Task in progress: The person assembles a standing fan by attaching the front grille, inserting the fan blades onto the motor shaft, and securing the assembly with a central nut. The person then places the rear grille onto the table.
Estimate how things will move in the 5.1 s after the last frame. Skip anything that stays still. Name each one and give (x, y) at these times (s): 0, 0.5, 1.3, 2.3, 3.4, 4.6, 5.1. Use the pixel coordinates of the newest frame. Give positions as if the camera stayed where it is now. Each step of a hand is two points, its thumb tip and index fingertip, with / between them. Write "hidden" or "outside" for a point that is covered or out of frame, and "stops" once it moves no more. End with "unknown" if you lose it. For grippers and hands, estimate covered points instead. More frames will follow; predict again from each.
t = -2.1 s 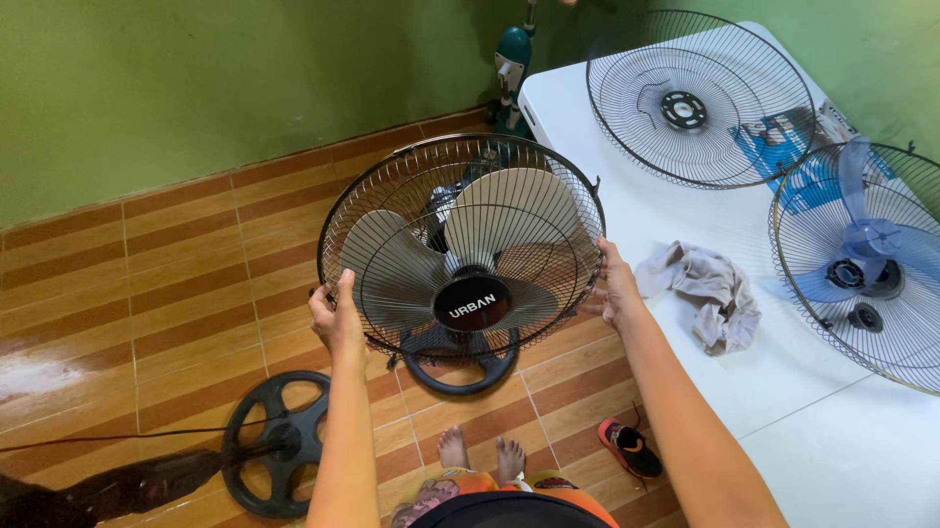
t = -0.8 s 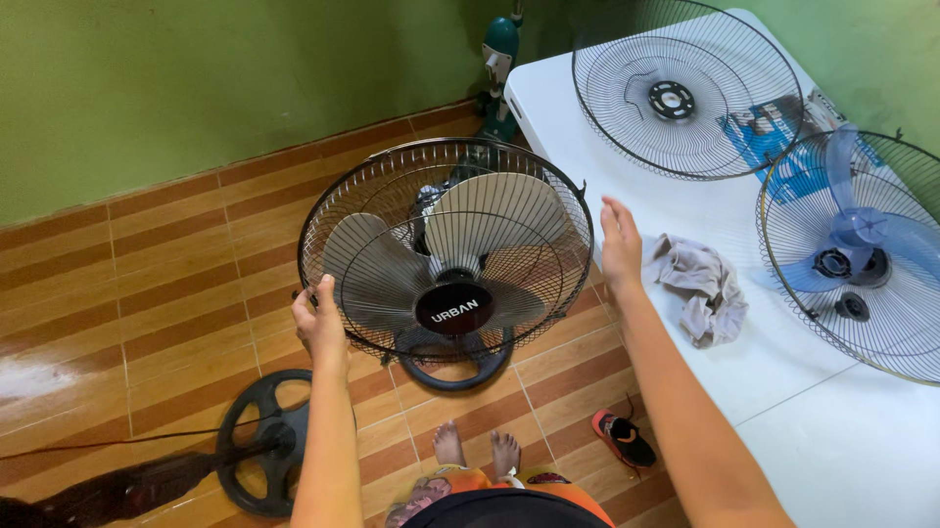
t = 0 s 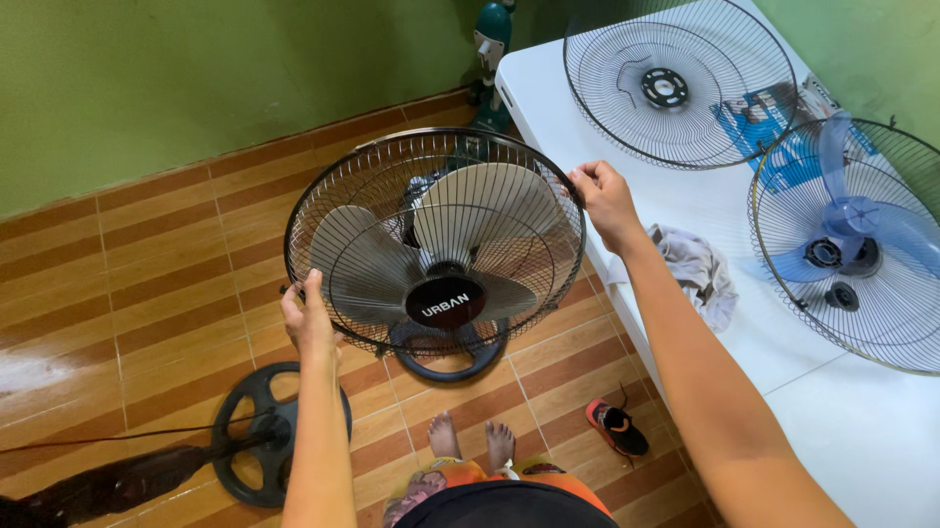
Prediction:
black URBAN front fan grille: (438, 261) (437, 256) (438, 251) (453, 255) (442, 257) (416, 260) (416, 266)
left hand: (316, 273)/(301, 284) (316, 269)/(301, 281) (288, 285)/(287, 289) (309, 319)/(315, 317) (300, 318)/(303, 315) (293, 317)/(293, 315) (290, 316)/(289, 315)
right hand: (578, 172)/(571, 175) (579, 264)/(570, 277) (554, 302)/(540, 304) (558, 300)/(549, 304) (559, 305)/(551, 305) (550, 309)/(540, 309) (544, 311)/(543, 314)

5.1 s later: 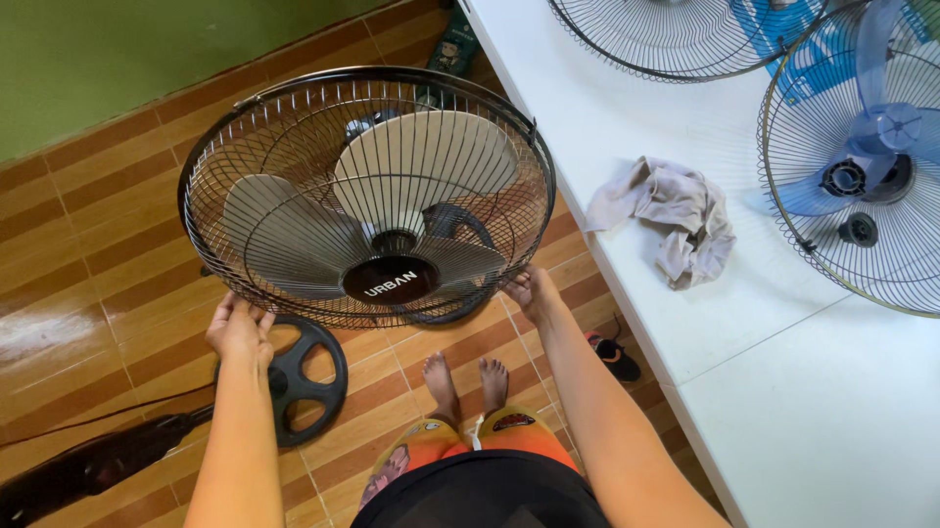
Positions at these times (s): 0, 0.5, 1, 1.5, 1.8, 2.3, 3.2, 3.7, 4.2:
black URBAN front fan grille: (374, 224) (376, 227) (377, 225) (370, 217) (378, 215) (393, 224) (400, 237) (396, 237) (406, 232)
left hand: (240, 290)/(239, 287) (240, 288)/(239, 285) (244, 287)/(243, 284) (244, 288)/(244, 286) (250, 289)/(245, 284) (239, 291)/(253, 289) (246, 274)/(241, 279) (244, 271)/(233, 271) (258, 278)/(262, 277)
right hand: (520, 263)/(519, 267) (522, 269)/(512, 270) (527, 269)/(516, 271) (532, 272)/(534, 282) (536, 262)/(532, 267) (562, 178)/(558, 174) (570, 195)/(576, 207) (550, 200)/(555, 203) (567, 189)/(567, 193)

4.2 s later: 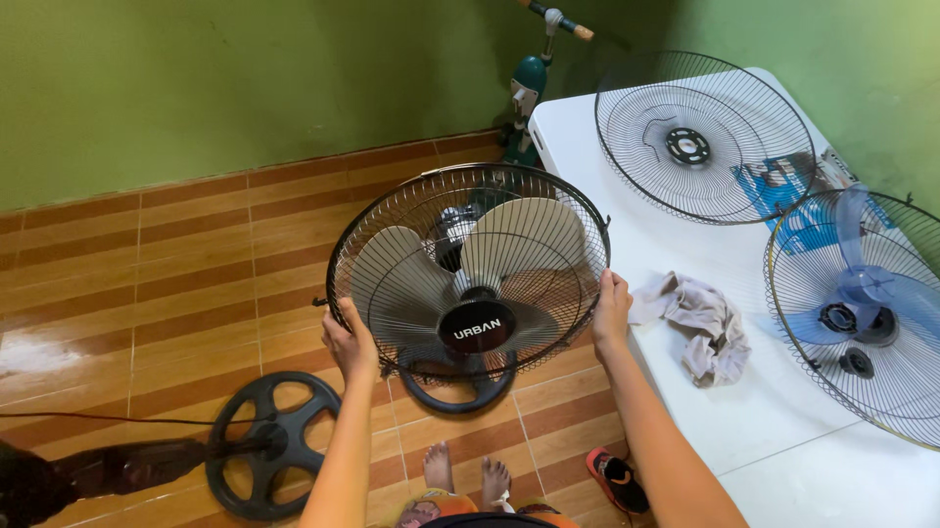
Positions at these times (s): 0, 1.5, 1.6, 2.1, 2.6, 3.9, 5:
black URBAN front fan grille: (472, 286) (489, 303) (494, 311) (515, 390) (537, 493) (488, 503) outside
left hand: (347, 302)/(338, 305) (350, 306)/(328, 306) (343, 310)/(335, 310) (324, 398)/(335, 370) (334, 491)/(374, 451) (320, 509)/(353, 511) (354, 479)/(369, 438)
right hand: (609, 272)/(605, 277) (657, 320)/(634, 311) (668, 329)/(643, 323) (701, 377)/(664, 360) (710, 432)/(680, 400) (766, 504)/(681, 500) outside

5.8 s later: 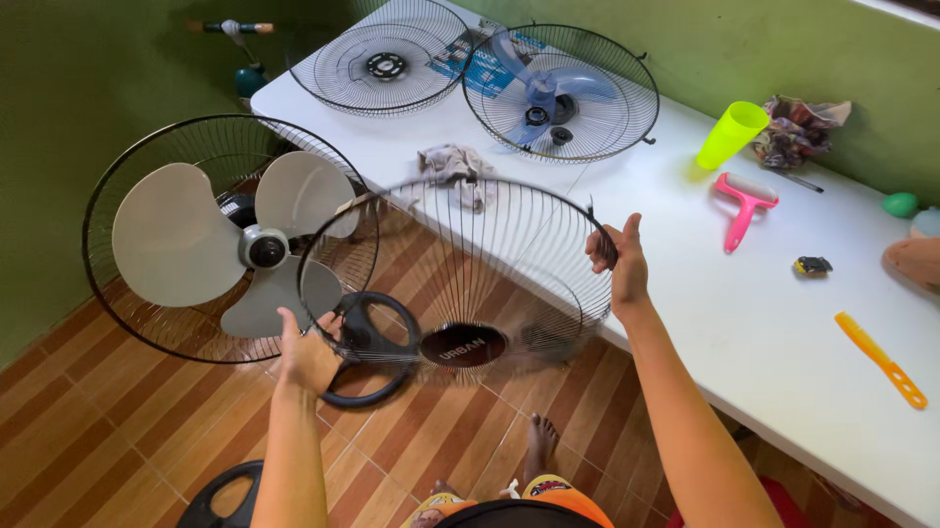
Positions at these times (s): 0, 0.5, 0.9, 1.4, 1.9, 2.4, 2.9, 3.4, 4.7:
black URBAN front fan grille: (458, 290) (476, 302) (514, 278) (603, 261) (672, 240) (723, 236) (736, 239) (744, 237) (694, 274)
left hand: (279, 311)/(336, 313) (323, 303)/(334, 277) (366, 270)/(373, 249) (478, 237)/(480, 214) (556, 211)/(549, 192) (608, 205)/(602, 191) (615, 196)/(613, 195) (541, 199)/(543, 201) (237, 349)/(254, 363)
right hand: (640, 215)/(590, 252) (665, 221)/(635, 227) (672, 246)/(645, 258) (744, 294)/(728, 297) (808, 311)/(790, 311) (869, 315)/(844, 316) (887, 330)/(864, 331) (867, 328)/(859, 326) (472, 274)/(473, 280)

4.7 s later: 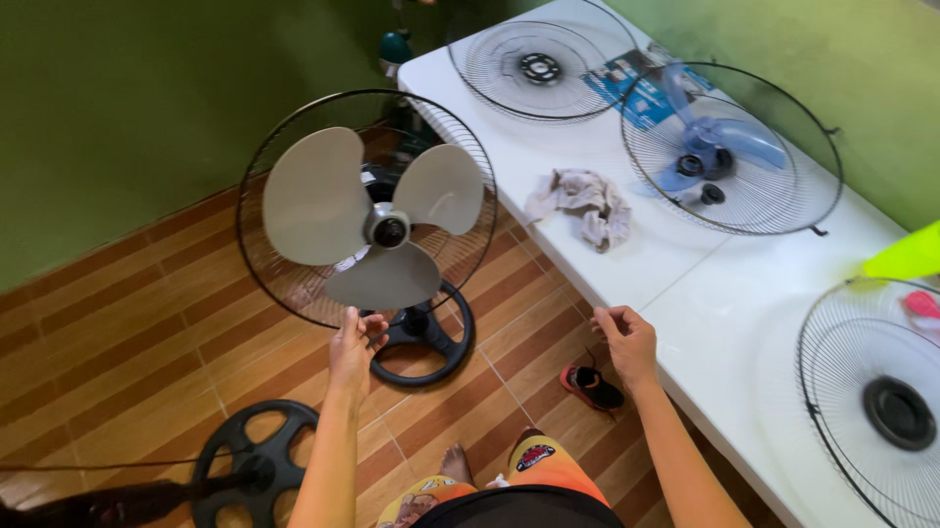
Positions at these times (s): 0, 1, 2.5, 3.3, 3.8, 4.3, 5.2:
gray three-blade fan propeller: (385, 226) (378, 213) (380, 218) (374, 208) (369, 199) (392, 235) (392, 233)
black fan blade nut: (388, 232) (380, 219) (375, 213) (379, 219) stops
left hand: (350, 311)/(361, 329) (375, 236)/(398, 248) (403, 227)/(388, 239) (409, 230)/(392, 246) (410, 238)/(393, 248) stops
right hand: (599, 311)/(596, 317) (453, 163)/(462, 139) (451, 152)/(441, 144) (418, 128)/(408, 119) (382, 121)/(373, 95) (454, 232)/(452, 223) (477, 200)/(473, 215)

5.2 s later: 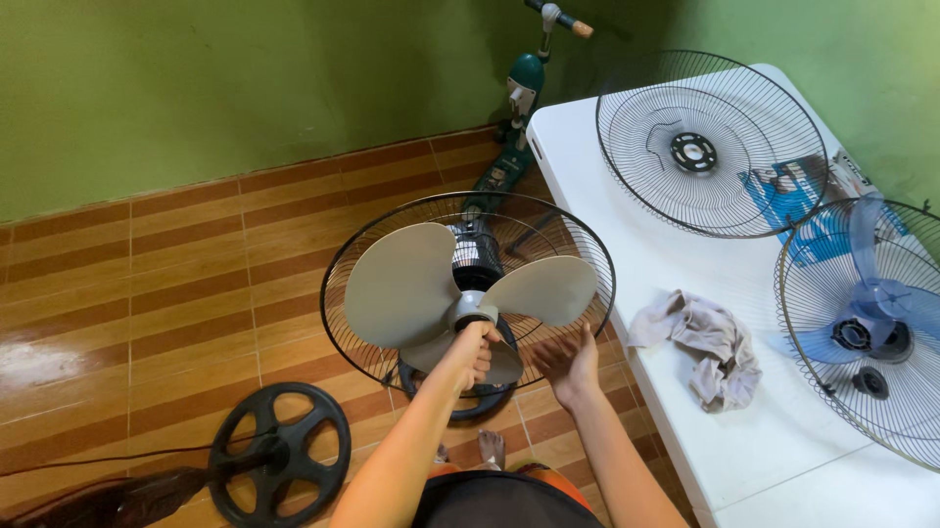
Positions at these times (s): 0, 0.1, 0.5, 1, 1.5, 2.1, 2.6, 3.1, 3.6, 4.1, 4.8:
right hand: (587, 324)/(571, 326) (589, 312)/(553, 314) (495, 273)/(465, 267) (539, 328)/(499, 355) (513, 321)/(518, 301) (539, 341)/(524, 351) (513, 318)/(518, 286) (551, 328)/(517, 336) (517, 317)/(511, 301) (545, 329)/(532, 331) (484, 330)/(480, 331)

